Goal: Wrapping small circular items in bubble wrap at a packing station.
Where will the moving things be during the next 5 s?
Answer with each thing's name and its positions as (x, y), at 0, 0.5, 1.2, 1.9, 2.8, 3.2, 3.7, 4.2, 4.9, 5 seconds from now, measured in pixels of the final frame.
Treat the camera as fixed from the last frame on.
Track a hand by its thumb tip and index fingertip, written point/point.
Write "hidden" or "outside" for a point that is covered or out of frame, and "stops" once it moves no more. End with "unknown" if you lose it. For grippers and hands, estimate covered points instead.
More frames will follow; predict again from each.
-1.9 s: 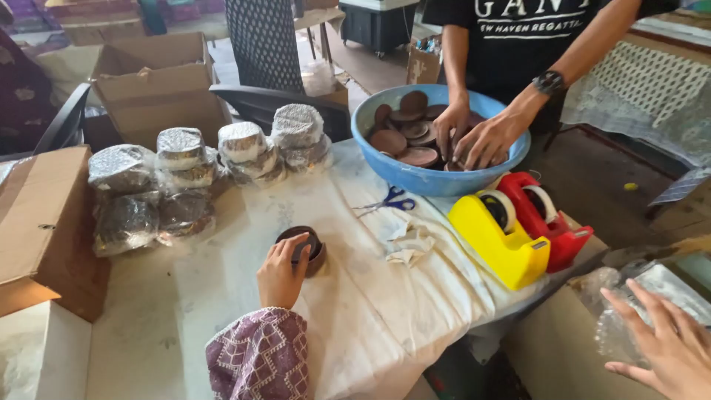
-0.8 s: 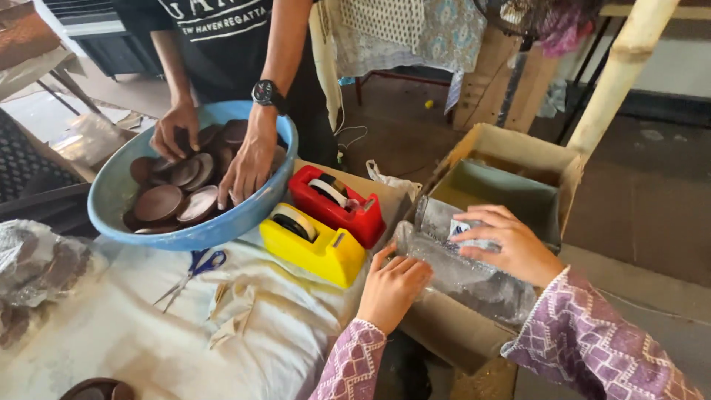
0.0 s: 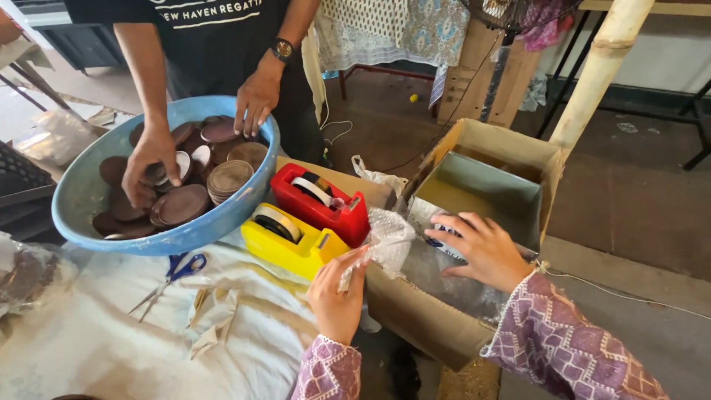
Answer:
clear bubble wrap sheet: (389, 244) (316, 265) (256, 378) outside outside outside outside outside outside outside
left hand: (365, 261)/(364, 249) (222, 269)/(223, 266) (144, 373)/(149, 361) outside outside outside outside outside outside outside
right hand: (444, 276)/(427, 230) (441, 275)/(432, 245) (304, 325)/(305, 302) outside (90, 345)/(86, 345) (113, 347)/(122, 325) (107, 343)/(99, 337) outside/(62, 382) (98, 360)/(103, 342) (96, 344)/(101, 336)

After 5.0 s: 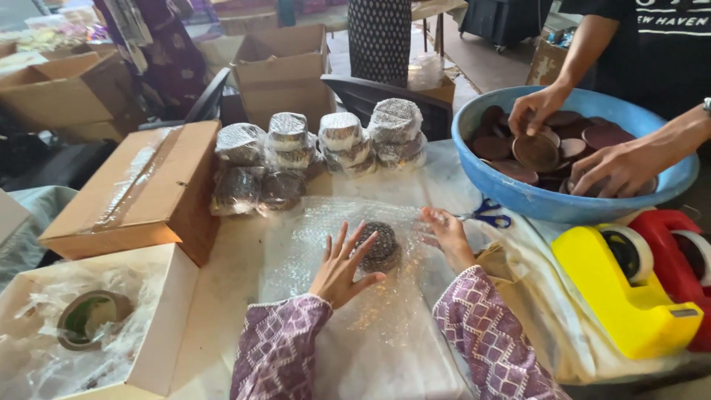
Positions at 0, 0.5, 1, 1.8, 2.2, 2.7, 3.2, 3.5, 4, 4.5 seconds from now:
round wooden coaster set in holder: (377, 247) (377, 247) (377, 247) (430, 213) (425, 201) (391, 215) (399, 216) (413, 206) (408, 218) (403, 222)
clear bubble wrap sheet: (353, 261) (357, 269) (354, 265) (348, 260) (363, 256) (359, 243) (365, 249) (377, 239) (385, 246) (371, 254)
left hand: (379, 272)/(371, 230) (362, 253)/(349, 222) (381, 265)/(364, 222) (388, 261)/(371, 224) (410, 256)/(382, 222) (408, 249)/(391, 226) (397, 251)/(393, 236) (392, 218)/(388, 218) (369, 212)/(371, 208) (389, 240)/(409, 213)
right hand: (425, 215)/(422, 212) (428, 260)/(414, 234) (397, 267)/(393, 223) (427, 246)/(447, 185) (424, 238)/(445, 172) (385, 248)/(417, 197) (389, 245)/(420, 195) (400, 234)/(437, 187) (394, 240)/(431, 202) (392, 245)/(424, 206)

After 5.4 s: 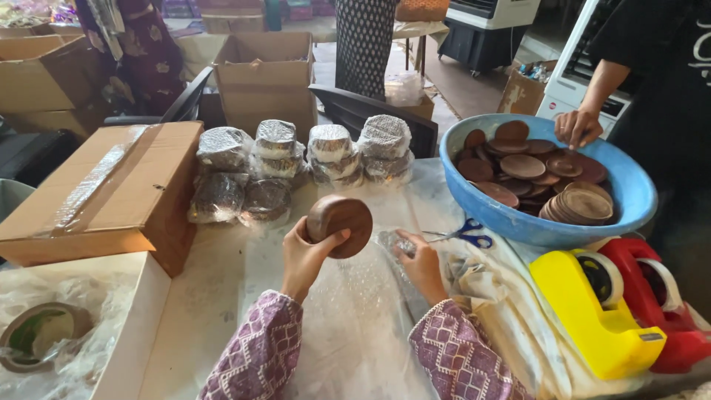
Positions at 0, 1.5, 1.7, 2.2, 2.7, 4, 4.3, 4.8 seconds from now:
round wooden coaster set in holder: (340, 226) (367, 248) (364, 250) (364, 250) (364, 250) (359, 259) (357, 255) (359, 250)
clear bubble wrap sheet: (361, 278) (364, 264) (362, 261) (365, 268) (365, 271) (351, 275) stops
left hand: (345, 233)/(332, 219) (367, 243)/(350, 230) (334, 218)/(329, 216) (321, 244)/(305, 213) (335, 316)/(336, 280) (362, 292)/(338, 243) (367, 290)/(327, 239) (367, 296)/(330, 242)
right hand: (393, 250)/(396, 231) (407, 251)/(420, 230) (408, 247)/(422, 232) (404, 247)/(434, 231) (403, 244)/(421, 237) (377, 278)/(378, 244) (376, 275)/(378, 239) (373, 282)/(383, 234)

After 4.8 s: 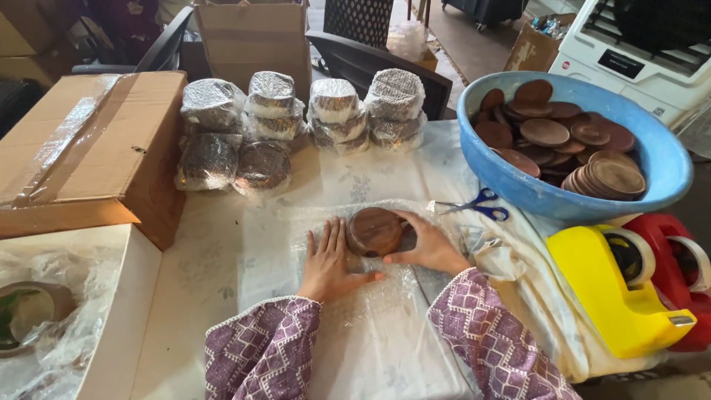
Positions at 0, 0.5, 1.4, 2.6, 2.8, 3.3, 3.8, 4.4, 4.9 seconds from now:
clear bubble wrap sheet: (367, 256) (367, 256) (367, 256) (373, 259) (372, 259) (350, 259) (353, 254) (357, 251) (363, 245)
left hand: (380, 279)/(339, 220) (379, 277)/(343, 221) (363, 245)/(361, 238) (373, 246)/(374, 232) (375, 246)/(375, 233) (375, 246)/(375, 232) (383, 244)/(373, 236) (367, 230)/(361, 226) (363, 233)/(364, 220)
right hand: (387, 265)/(397, 211) (394, 255)/(403, 209) (449, 271)/(457, 263) (459, 274)/(449, 260) (457, 259)/(453, 251) (401, 216)/(395, 209) (382, 222)/(374, 209) (391, 224)/(386, 205) (409, 202)/(408, 198)

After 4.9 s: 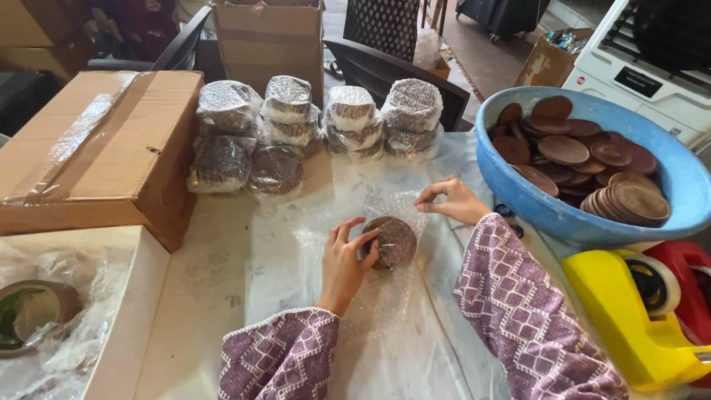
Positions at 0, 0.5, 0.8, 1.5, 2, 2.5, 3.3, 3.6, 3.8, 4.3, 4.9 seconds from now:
clear bubble wrap sheet: (372, 256) (371, 257) (369, 257) (363, 263) (359, 272) (353, 270) (377, 270) (381, 275) (385, 277) (392, 270) (381, 262)
left hand: (373, 243)/(373, 229) (373, 243)/(372, 228) (372, 241)/(371, 227) (371, 242)/(368, 226) (368, 241)/(363, 225) (305, 226)/(292, 213) (383, 215)/(372, 218) (396, 222)/(385, 223) (403, 225)/(388, 225) (412, 241)/(404, 241) (418, 268)/(407, 246)
right hand: (419, 212)/(418, 208) (398, 257)/(393, 235) (392, 260)/(383, 230) (384, 272)/(379, 228) (386, 258)/(380, 240) (388, 257)/(383, 241) (388, 256)/(382, 240) (387, 259)/(386, 234) (388, 257)/(401, 232) (407, 246)/(407, 232) (420, 249)/(413, 242)

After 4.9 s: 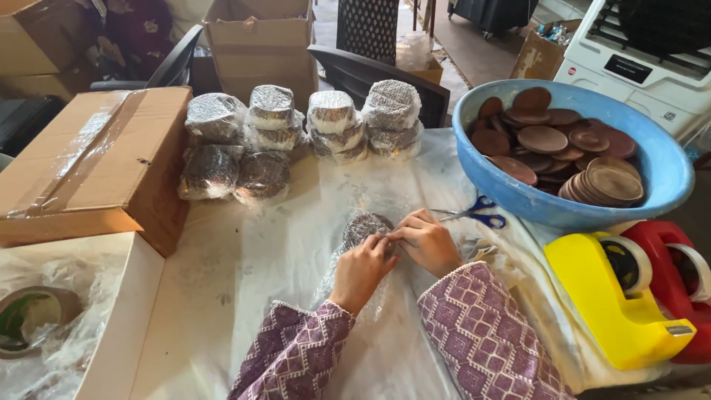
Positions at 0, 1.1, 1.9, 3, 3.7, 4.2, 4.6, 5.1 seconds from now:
round wooden coaster set in holder: (368, 237) (368, 237) (368, 237) (368, 237) (370, 239) (372, 238) (375, 257) (379, 254)
clear bubble wrap sheet: (359, 253) (360, 245) (361, 256) (368, 246) (360, 253) (381, 236) (376, 259) (365, 257)
left hand: (397, 258)/(386, 237) (403, 270)/(383, 243) outside/(399, 380) (380, 255)/(378, 243) (397, 252)/(379, 226) (370, 235)/(362, 219) (366, 247)/(362, 220) (321, 284)/(327, 238)
right hand: (399, 240)/(392, 234) (381, 224)/(396, 205) (382, 229)/(383, 213) (380, 229)/(382, 214) (410, 205)/(404, 198) (383, 263)/(377, 220) (380, 278)/(366, 211) (387, 266)/(377, 233)

